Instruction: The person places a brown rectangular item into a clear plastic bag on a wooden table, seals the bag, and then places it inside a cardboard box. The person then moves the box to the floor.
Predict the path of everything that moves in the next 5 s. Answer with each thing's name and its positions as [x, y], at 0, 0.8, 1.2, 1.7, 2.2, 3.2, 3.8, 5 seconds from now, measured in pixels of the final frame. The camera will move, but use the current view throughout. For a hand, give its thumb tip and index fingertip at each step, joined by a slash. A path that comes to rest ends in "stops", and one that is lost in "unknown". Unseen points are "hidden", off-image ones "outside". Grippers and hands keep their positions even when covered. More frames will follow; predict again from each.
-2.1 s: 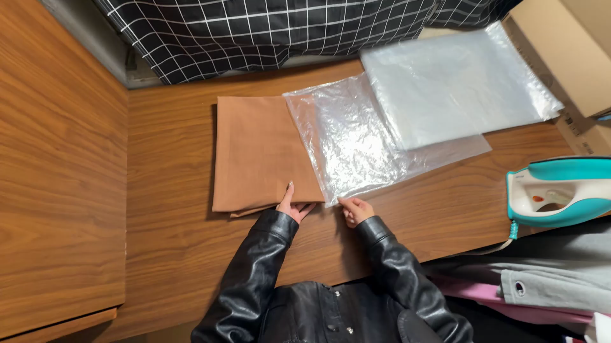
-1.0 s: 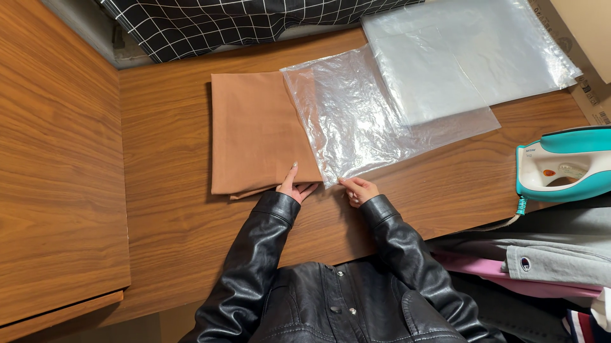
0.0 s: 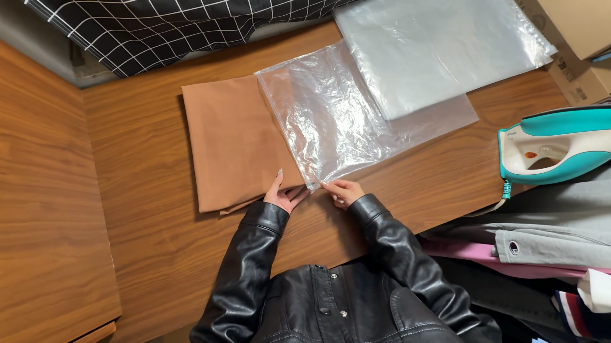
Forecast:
folded brown cloth: [243, 143] [252, 147] [254, 143] [253, 145] [258, 146] [264, 144] [269, 137] [345, 163]
clear plastic bag: [361, 111] [359, 106] [362, 104] [364, 106] [363, 108] [362, 110] [364, 104] [380, 102]
left hand: [283, 169]/[288, 171] [299, 160]/[308, 165] [310, 166]/[310, 171] [309, 169]/[311, 173] [320, 172]/[322, 171] [318, 176]/[318, 181] [304, 182]/[310, 180] [298, 104]/[289, 100]
right hand: [323, 184]/[325, 188] [325, 179]/[327, 183] [333, 176]/[333, 178] [332, 178]/[330, 181] [328, 180]/[328, 181] [323, 182]/[324, 186] [306, 160]/[319, 166] [399, 162]/[409, 156]

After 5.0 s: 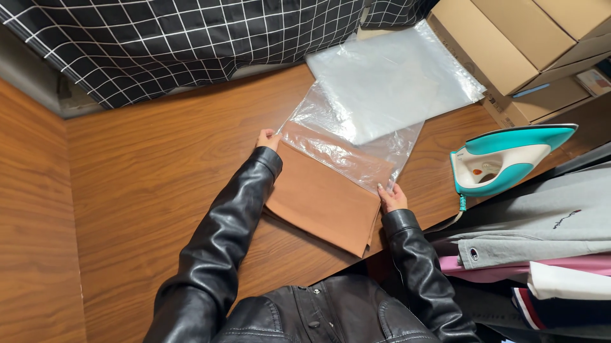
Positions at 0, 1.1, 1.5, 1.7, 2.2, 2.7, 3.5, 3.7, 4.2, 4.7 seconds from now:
folded brown cloth: [327, 187] [309, 211] [310, 212] [308, 214] [311, 216] [311, 215] [311, 219] [312, 219] [305, 200] [304, 206]
clear plastic bag: [355, 131] [300, 124] [297, 126] [294, 126] [293, 129] [292, 128] [292, 128] [291, 128] [291, 129] [289, 133]
left hand: [282, 135]/[273, 132] [242, 180]/[243, 181] [245, 182]/[245, 183] [244, 185]/[244, 185] [237, 193]/[239, 193] [234, 195]/[236, 202] [233, 196]/[234, 203] [232, 196]/[235, 203] [237, 199]/[238, 206] [235, 180]/[232, 188]
right hand: [376, 184]/[384, 178] [353, 176]/[357, 165] [360, 184]/[369, 171] [341, 181]/[344, 164] [272, 210]/[265, 187] [269, 188]/[265, 170] [267, 176]/[281, 170] [267, 176]/[282, 170] [276, 156]/[290, 149] [278, 187]/[285, 163]

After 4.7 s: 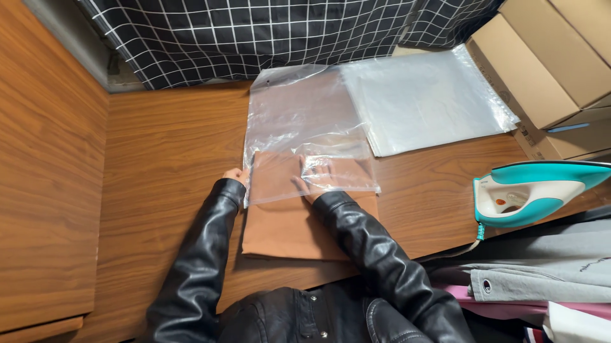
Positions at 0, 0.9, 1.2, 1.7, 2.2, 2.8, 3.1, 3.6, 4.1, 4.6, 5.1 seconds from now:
folded brown cloth: [312, 204] [298, 215] [295, 218] [292, 220] [292, 220] [292, 220] [292, 220] [290, 217] [291, 209] [286, 192] [287, 189]
clear plastic bag: [308, 133] [288, 140] [274, 140] [273, 141] [273, 141] [274, 141] [272, 142] [271, 142] [275, 135] [281, 129] [280, 131]
left hand: [249, 171]/[245, 178] [229, 179]/[228, 181] [216, 187]/[215, 185] [313, 207]/[311, 212] [321, 216]/[324, 216] [324, 221]/[327, 218] [330, 226]/[334, 209] [336, 212]/[332, 197] [334, 198]/[329, 185] [326, 179]/[327, 166] [319, 188]/[314, 166]
right hand: [289, 181]/[300, 158] [319, 200]/[334, 180] [336, 206]/[336, 187] [355, 193]/[363, 181] [354, 188]/[361, 193] [355, 191]/[360, 191] [354, 191]/[361, 193] [352, 190]/[361, 195] [353, 191]/[361, 196] [351, 191]/[359, 197] [346, 184]/[354, 188]

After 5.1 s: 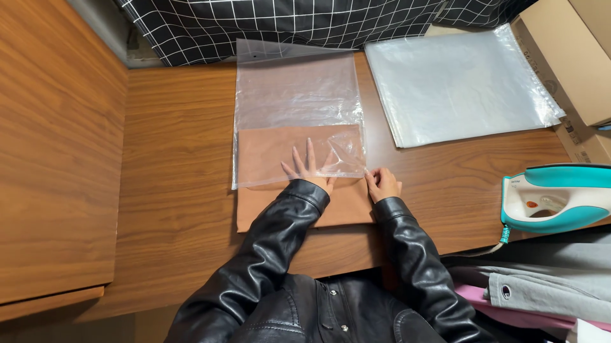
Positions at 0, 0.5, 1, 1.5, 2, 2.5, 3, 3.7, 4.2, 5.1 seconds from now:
folded brown cloth: [303, 175] [302, 167] [304, 158] [304, 147] [301, 147] [303, 146] [305, 146] stops
left hand: [336, 176]/[332, 153] [334, 161]/[333, 143] [336, 149]/[331, 138] [339, 142]/[337, 130] [366, 177]/[366, 170] [353, 209]/[351, 180] [335, 200]/[347, 173] [343, 198]/[351, 170] [352, 183]/[357, 172] [348, 169]/[355, 161]

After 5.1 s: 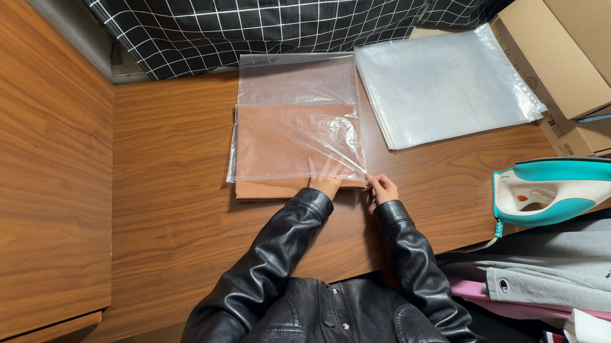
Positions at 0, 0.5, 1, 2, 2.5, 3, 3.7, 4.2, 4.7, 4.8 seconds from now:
folded brown cloth: [299, 151] [302, 138] [305, 136] [311, 146] [311, 146] [313, 143] [319, 166] [321, 170] [327, 167] [328, 167]
clear plastic bag: [299, 117] [302, 118] [303, 118] [310, 123] [310, 122] [312, 122] [317, 147] [320, 156] stops
left hand: [343, 177]/[350, 168] [336, 161]/[344, 148] [335, 170]/[330, 149] [299, 205]/[296, 184] [291, 198]/[300, 184] [287, 181]/[299, 166] [298, 219]/[301, 192] [287, 215]/[297, 190] [350, 226]/[347, 211] [353, 224]/[347, 211]
right hand: [369, 177]/[371, 181] [370, 176]/[371, 181] [370, 176]/[371, 182] [346, 183]/[345, 187] [346, 186]/[345, 191] [343, 190]/[346, 196] [355, 212]/[361, 219] [358, 223]/[362, 232] [358, 215]/[357, 224] [358, 216]/[356, 224]

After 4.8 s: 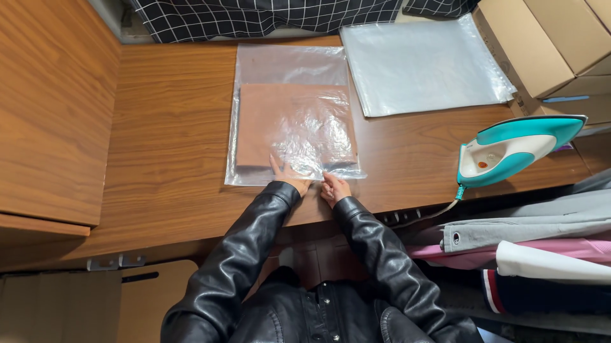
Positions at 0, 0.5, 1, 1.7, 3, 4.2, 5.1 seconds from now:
folded brown cloth: [296, 124] [295, 113] [293, 113] [289, 103] [292, 78] stops
left hand: [315, 177]/[313, 168] [313, 151]/[316, 140] [310, 167]/[312, 151] [313, 144]/[311, 135] [313, 125]/[310, 106] [246, 182]/[245, 184] [237, 121]/[240, 124]
right hand: [323, 173]/[321, 182] [330, 174]/[328, 179] [345, 171]/[351, 177] [344, 176]/[350, 183] [355, 177]/[355, 183] [347, 150]/[351, 152] [351, 131]/[353, 134]

